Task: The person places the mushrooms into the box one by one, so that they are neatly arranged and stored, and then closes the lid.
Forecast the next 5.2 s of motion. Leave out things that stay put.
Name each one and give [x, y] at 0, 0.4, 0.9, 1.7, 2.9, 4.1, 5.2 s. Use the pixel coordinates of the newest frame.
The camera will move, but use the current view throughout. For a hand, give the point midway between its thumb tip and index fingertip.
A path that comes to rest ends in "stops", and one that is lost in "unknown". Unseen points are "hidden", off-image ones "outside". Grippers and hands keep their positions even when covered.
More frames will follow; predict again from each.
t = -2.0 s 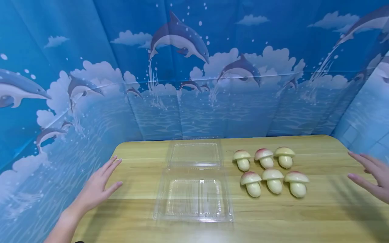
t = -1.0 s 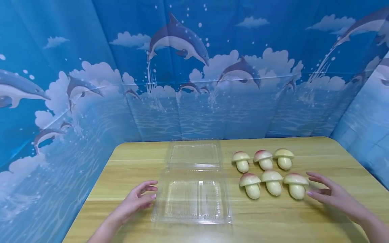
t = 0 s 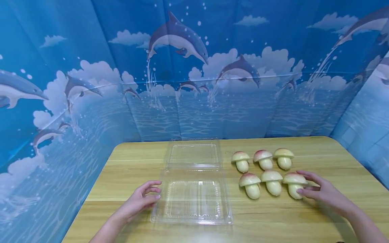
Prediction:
pale yellow toy mushroom with red-tipped cap: [295, 185] [295, 185] [295, 185] [296, 183] [294, 177] [258, 179] [216, 183]
right hand: [304, 180] [302, 180] [303, 180] [306, 179] [304, 173] [265, 174] [223, 179]

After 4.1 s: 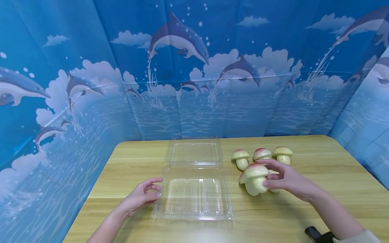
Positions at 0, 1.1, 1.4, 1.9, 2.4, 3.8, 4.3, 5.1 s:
pale yellow toy mushroom with red-tipped cap: [258, 177] [217, 181] [208, 183] [198, 183] [187, 187] [177, 184] stops
right hand: [265, 172] [224, 178] [215, 179] [205, 180] [193, 183] [184, 181] stops

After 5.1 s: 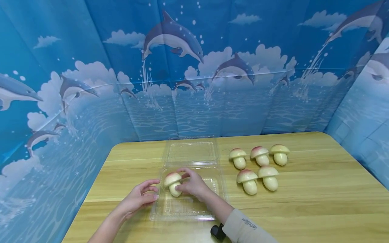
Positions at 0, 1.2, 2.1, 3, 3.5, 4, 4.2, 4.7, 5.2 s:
right hand: [182, 180] [210, 174] [246, 170] [274, 169] [283, 171] [285, 174] [284, 175] [280, 176] [278, 175]

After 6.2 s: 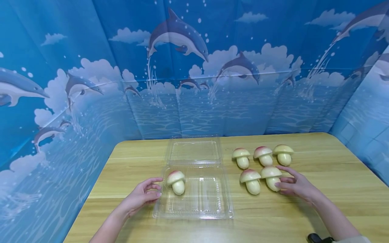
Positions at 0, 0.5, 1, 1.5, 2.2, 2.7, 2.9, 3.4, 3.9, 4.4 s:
pale yellow toy mushroom with cream cap: [272, 179] [274, 179] [276, 180] [277, 179] [272, 177] [263, 178] [257, 179] [245, 181] [233, 182] [219, 183]
right hand: [280, 175] [283, 175] [288, 177] [290, 176] [286, 175] [276, 175] [270, 176] [256, 177] [243, 178] [229, 178]

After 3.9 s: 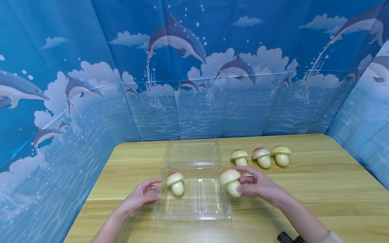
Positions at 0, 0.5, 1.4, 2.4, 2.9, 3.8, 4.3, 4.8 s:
pale yellow toy mushroom with cream cap: [232, 182] [218, 183] [199, 181] [193, 183] stops
right hand: [242, 178] [227, 178] [209, 178] [201, 180] [200, 181] [201, 180] [202, 179] [204, 178]

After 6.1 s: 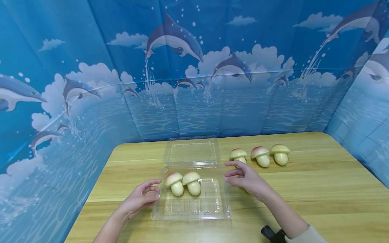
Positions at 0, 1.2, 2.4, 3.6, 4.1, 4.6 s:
pale yellow toy mushroom with red-tipped cap: [249, 181] [249, 181] [249, 181] [247, 182] [243, 180] [235, 174]
right hand: [231, 171] [267, 175] [260, 178] [255, 177] [252, 175] [244, 170]

